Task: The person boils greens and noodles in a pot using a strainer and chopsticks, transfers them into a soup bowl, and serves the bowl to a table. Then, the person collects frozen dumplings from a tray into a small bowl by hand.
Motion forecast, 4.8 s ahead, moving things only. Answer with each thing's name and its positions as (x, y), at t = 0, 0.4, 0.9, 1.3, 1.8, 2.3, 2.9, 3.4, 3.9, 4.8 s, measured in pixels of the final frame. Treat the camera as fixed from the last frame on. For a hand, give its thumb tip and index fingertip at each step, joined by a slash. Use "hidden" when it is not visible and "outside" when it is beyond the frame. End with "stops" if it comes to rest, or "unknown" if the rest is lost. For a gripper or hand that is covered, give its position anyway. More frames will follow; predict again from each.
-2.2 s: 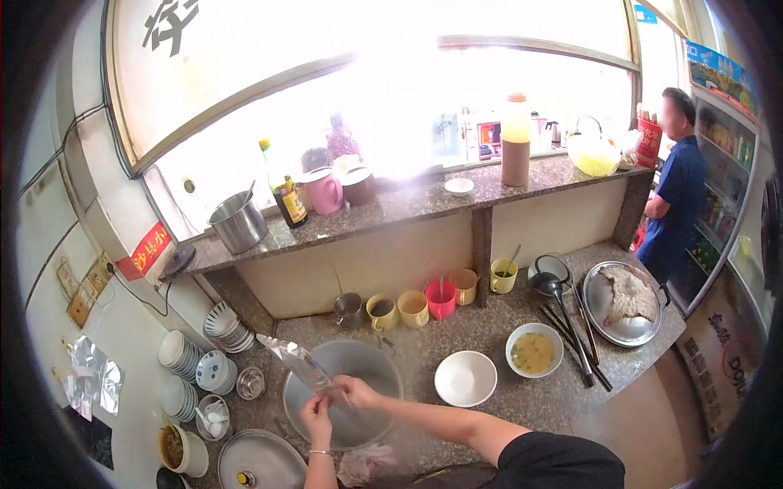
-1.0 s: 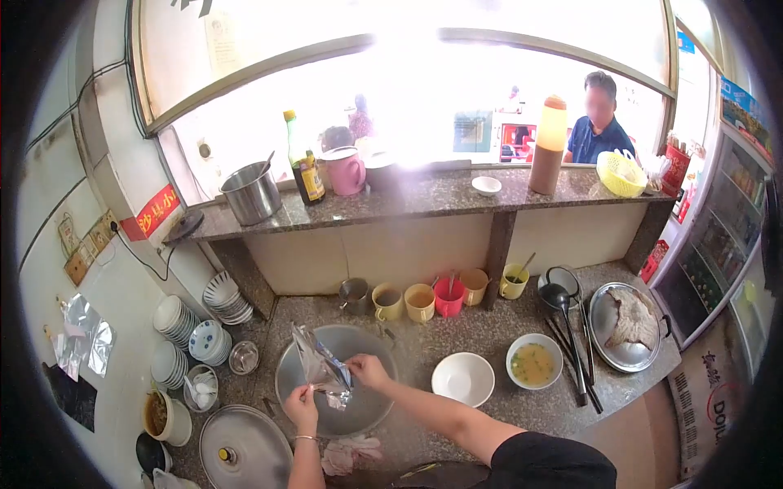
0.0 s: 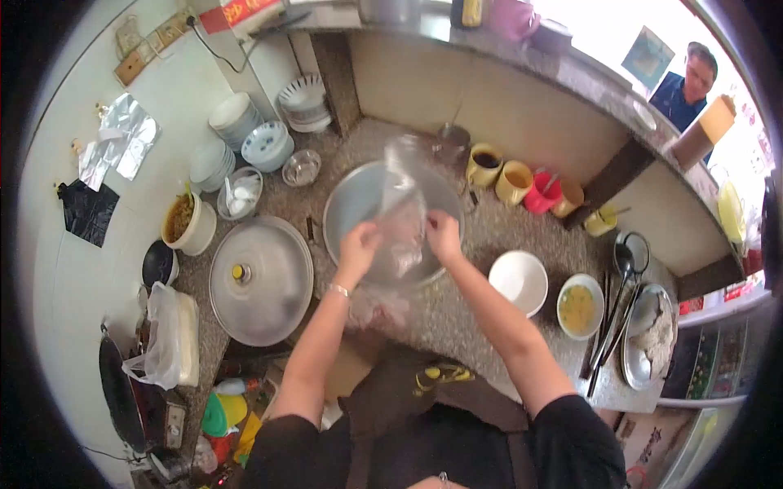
silver foil bag: (403, 208) (434, 202) (322, 365) (341, 394) (354, 327) (354, 284) (383, 317) hidden hidden hidden
left hand: (378, 230)/(373, 222) (329, 292)/(321, 277) (336, 433)/(335, 429) (340, 463)/(339, 460) (374, 441)/(370, 439) (384, 429)/(375, 431) (382, 430)/(371, 431) (381, 434)/(373, 434) (321, 441)/(323, 441) (377, 425)/(378, 429)
right hand: (424, 224)/(425, 218) (429, 229)/(431, 227) (339, 363)/(334, 362) (355, 397)/(354, 394) (356, 320)/(358, 318) (367, 295)/(364, 291) (393, 317)/(387, 310) (377, 311)/(376, 305) (404, 400)/(409, 399) (591, 373)/(600, 369)

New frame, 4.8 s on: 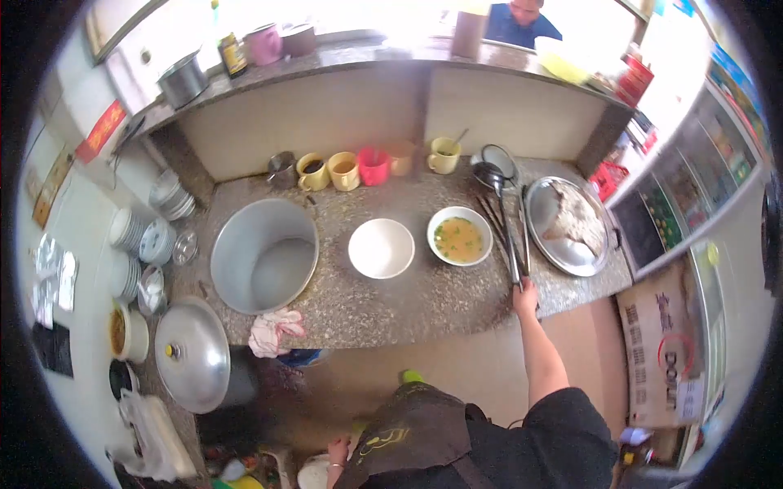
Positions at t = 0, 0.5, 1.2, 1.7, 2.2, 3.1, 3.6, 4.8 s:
pair of long dark chopsticks: (499, 238) (505, 244) (521, 278) (524, 305) (660, 241) (598, 185) (542, 177) (612, 227)
round metal pot lid: (566, 226) (566, 226) (566, 226) (566, 226) (583, 217) (434, 223) (263, 257) (302, 239)
stained beige cloth: (575, 216) (575, 216) (575, 216) (575, 216) (580, 213) (430, 204) (256, 241) (298, 228)
left hand: (345, 436)/(348, 439) (382, 459)/(382, 459) (344, 426)/(344, 427) (515, 307)/(519, 306) (611, 240)/(608, 224) (452, 191)/(437, 177) (254, 236)/(243, 228) (535, 247)/(524, 235)
right hand: (517, 287)/(524, 279) (517, 280)/(525, 275) (533, 330)/(536, 324) (550, 329)/(542, 327) (666, 253)/(660, 249) (645, 220)/(643, 224) (605, 213)/(593, 210) (621, 227)/(616, 228)

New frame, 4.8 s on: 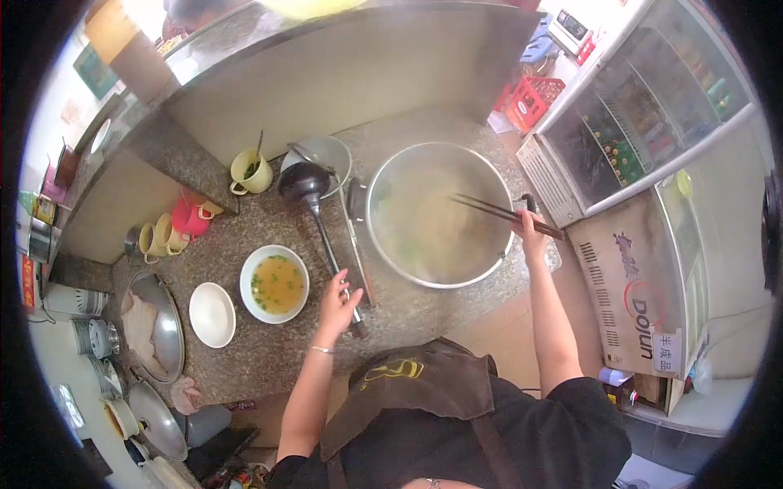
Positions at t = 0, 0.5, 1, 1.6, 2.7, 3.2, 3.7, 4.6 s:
pair of long dark chopsticks: (508, 215) (458, 237) (504, 224) (524, 247) (541, 231) (520, 242) (540, 218) (549, 255)
mesh strainer with wooden handle: (318, 165) (316, 171) (453, 187) (446, 237) (449, 241) (446, 242) (453, 240) (454, 250)
clump of yellow noodles: (437, 232) (437, 232) (437, 232) (437, 232) (460, 246) (452, 244) (461, 245) (462, 254)
left hand: (357, 293)/(343, 274) (355, 280)/(345, 271) (409, 305)/(399, 284) (406, 291)/(404, 297) (392, 294)/(395, 298) (399, 303)/(397, 297) stops
right hand: (524, 214)/(517, 214) (455, 236)/(449, 231) (503, 224)/(501, 223) (544, 238)/(533, 240) (553, 228)/(545, 228) (532, 243)/(526, 240) (548, 220)/(542, 216) (563, 250)/(555, 250)

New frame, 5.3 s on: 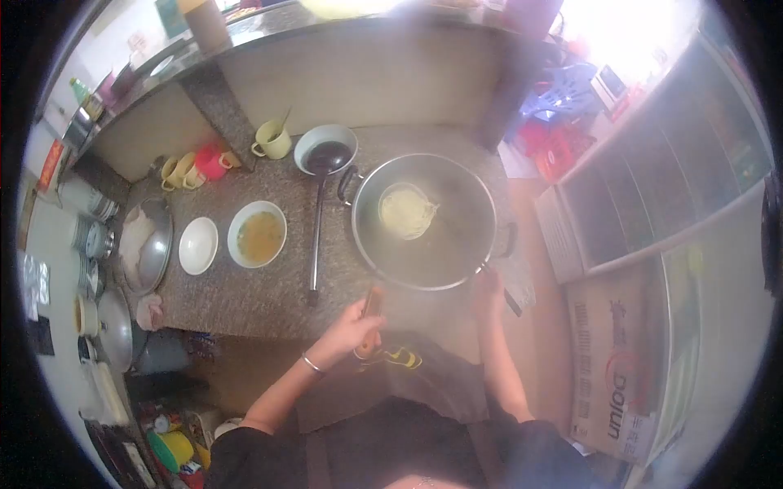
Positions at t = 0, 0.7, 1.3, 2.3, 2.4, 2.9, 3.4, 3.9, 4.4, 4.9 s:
pair of long dark chopsticks: (504, 279) (515, 236) (480, 264) (459, 301) (456, 306) (319, 291) (273, 283) (273, 270) (427, 253) (464, 220)
mesh strainer with wooden handle: (405, 210) (387, 208) (351, 227) (299, 284) (311, 276) (214, 251) (197, 261) (199, 252) (229, 208) (393, 205)
clump of yellow noodles: (406, 211) (401, 203) (386, 220) (367, 259) (378, 253) (279, 219) (251, 236) stops
left hand: (382, 319)/(383, 314) (349, 323)/(358, 311) (323, 317)/(324, 314) (292, 349)/(293, 349) (295, 337)/(295, 338) (198, 370)/(202, 340) (190, 348)/(184, 321) (182, 345)/(174, 317) (200, 344)/(189, 314) (329, 261)/(332, 240)
right hand: (494, 274)/(487, 267) (550, 270)/(543, 260) (520, 313)/(515, 302) (484, 352)/(485, 336) (483, 356)/(485, 340) (368, 330)/(363, 318) (294, 288)/(295, 282) (289, 269)/(288, 267) (447, 254)/(441, 252) (464, 220)/(465, 220)

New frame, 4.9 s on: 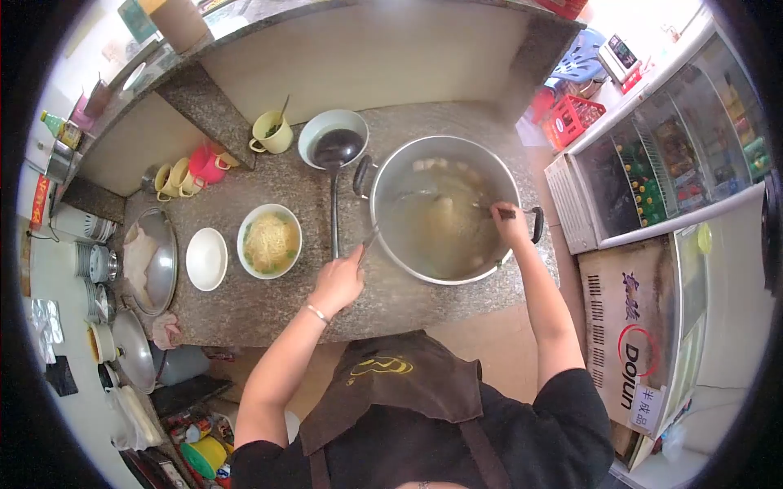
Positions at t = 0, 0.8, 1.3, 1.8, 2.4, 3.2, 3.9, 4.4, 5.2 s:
pair of long dark chopsticks: (492, 210) (540, 236) (519, 252) (535, 265) (583, 266) (575, 267) (565, 259) (502, 245) (503, 264)
mesh strainer with wooden handle: (422, 205) (440, 216) (433, 229) (470, 218) (476, 226) (470, 188) (445, 200) (405, 236) (373, 236)
portion of pale dumplings: (432, 164) (432, 164) (432, 164) (432, 164) (432, 164) (434, 175) (436, 188) (421, 204) (416, 200)
left hand: (357, 273)/(357, 249) (350, 274)/(356, 274) (374, 282)/(377, 279) (395, 276)/(401, 258) (404, 277)/(407, 279) (446, 219)/(450, 221) (394, 279)/(398, 281) (337, 347)/(348, 336) (323, 327)/(334, 317)
right hand: (492, 211)/(493, 210) (544, 238)/(541, 235) (531, 250)/(524, 247) (541, 261)/(541, 261) (603, 269)/(595, 266) (596, 272)/(587, 268) (599, 274)/(589, 267) (541, 277)/(531, 268) (535, 301)/(529, 287)

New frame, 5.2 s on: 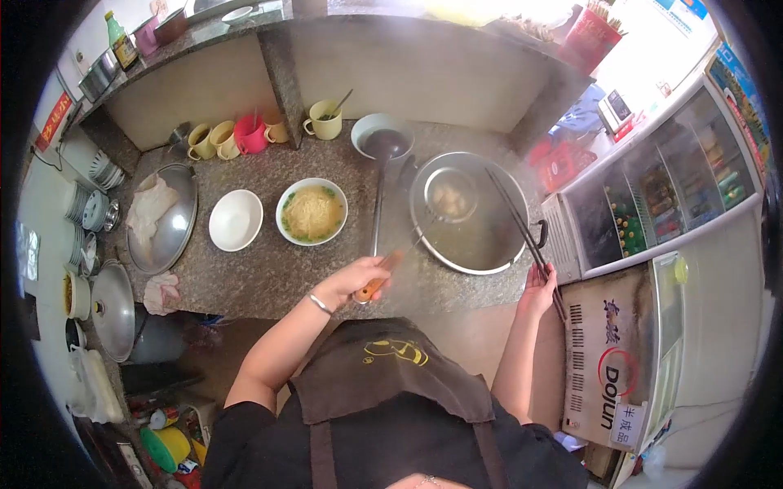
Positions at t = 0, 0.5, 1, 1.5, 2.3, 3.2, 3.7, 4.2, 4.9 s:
pair of long dark chopsticks: (529, 244) (451, 217) (406, 237) (405, 235) (400, 242) (455, 249) (395, 234) stops
mesh strainer with wooden handle: (450, 196) (316, 176) (278, 207) (279, 211) (280, 211) (274, 177) (391, 148) (509, 199) (455, 213)
portion of pale dumplings: (449, 199) (329, 177) (306, 210) stops
left hand: (390, 273)/(397, 268) (252, 318)/(258, 285) (228, 314)/(225, 283) (228, 319)/(224, 287) (229, 319)/(226, 288) (220, 325)/(215, 292) (341, 317)/(343, 293) (366, 309)/(363, 300) (382, 320)/(375, 310)
right hand: (555, 271)/(548, 263) (518, 245)/(507, 238) (440, 238)/(431, 237) (432, 231)/(422, 232) (439, 247)/(432, 247) (498, 260)/(487, 260) (364, 283)/(353, 276) (497, 266)/(502, 263) (477, 247)/(479, 252)

